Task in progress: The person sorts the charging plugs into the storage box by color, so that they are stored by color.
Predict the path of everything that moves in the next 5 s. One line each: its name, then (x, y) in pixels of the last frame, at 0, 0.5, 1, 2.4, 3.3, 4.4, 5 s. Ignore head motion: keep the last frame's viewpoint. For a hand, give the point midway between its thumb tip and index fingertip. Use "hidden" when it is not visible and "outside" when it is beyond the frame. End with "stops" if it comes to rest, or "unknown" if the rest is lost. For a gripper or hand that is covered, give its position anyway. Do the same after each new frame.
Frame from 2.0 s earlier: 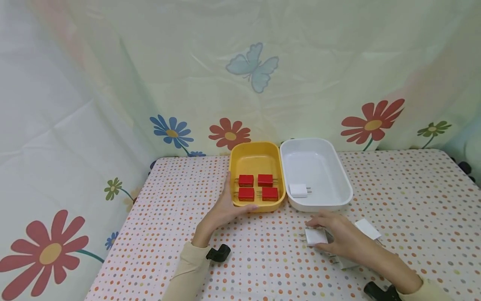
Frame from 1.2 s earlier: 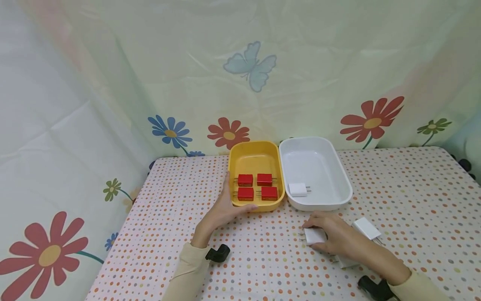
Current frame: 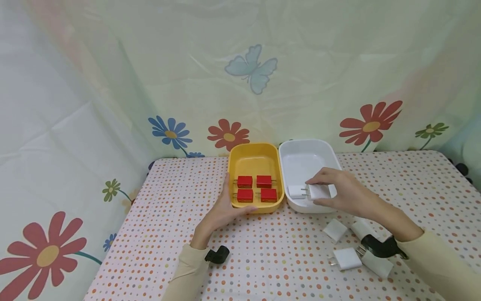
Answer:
white charging plug: (319, 191) (303, 173) (300, 173) (295, 177) stops
right hand: (319, 196) (306, 176) (305, 175) (301, 178) (308, 180) (341, 237) (340, 239)

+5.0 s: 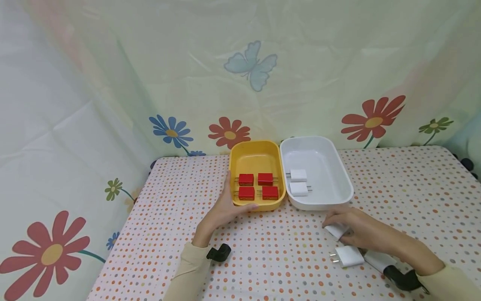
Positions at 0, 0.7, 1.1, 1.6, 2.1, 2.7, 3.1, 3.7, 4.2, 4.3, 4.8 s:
white charging plug: (337, 230) (339, 229) (347, 217) (333, 179) (322, 185) (323, 188) stops
right hand: (341, 237) (343, 236) (351, 223) (336, 185) (328, 187) (330, 189) (330, 189) (335, 187) (346, 223) (349, 237) (353, 261)

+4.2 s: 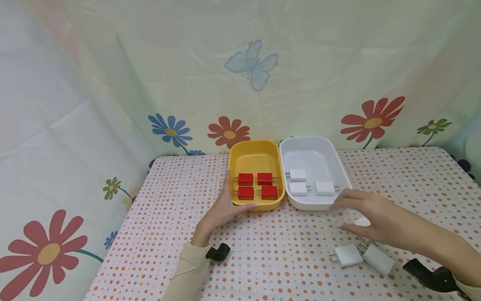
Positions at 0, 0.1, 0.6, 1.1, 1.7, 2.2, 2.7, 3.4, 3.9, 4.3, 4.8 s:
white charging plug: (348, 255) (348, 255) (348, 255) (347, 255) (340, 188) (325, 170) (321, 172) stops
right hand: (345, 223) (348, 237) (351, 261) (349, 259) (342, 192) (331, 173) (327, 174) (327, 174) (327, 174) (343, 183) (385, 220)

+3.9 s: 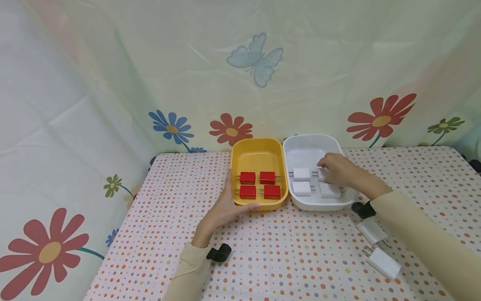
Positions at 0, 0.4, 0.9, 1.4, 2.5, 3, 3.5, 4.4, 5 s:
white charging plug: (371, 231) (371, 231) (371, 231) (372, 231) (377, 218) (355, 165) (319, 154) (315, 160) (318, 161)
right hand: (331, 173) (348, 184) (392, 223) (381, 229) (387, 216) (363, 165) (328, 155) (329, 159) (329, 159)

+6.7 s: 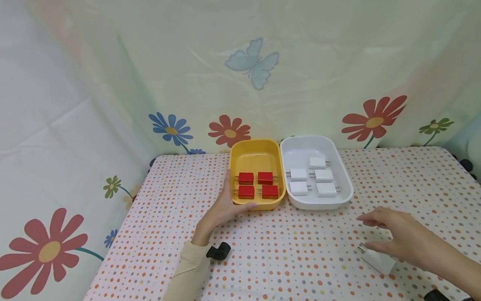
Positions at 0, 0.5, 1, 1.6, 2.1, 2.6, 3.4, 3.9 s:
white charging plug: (379, 261) (377, 257) (378, 257) (367, 201) (325, 164) (302, 159) (294, 161) hidden
right hand: (373, 233) (380, 257) (382, 258) (372, 201) (331, 165) (311, 159) (302, 161) unknown

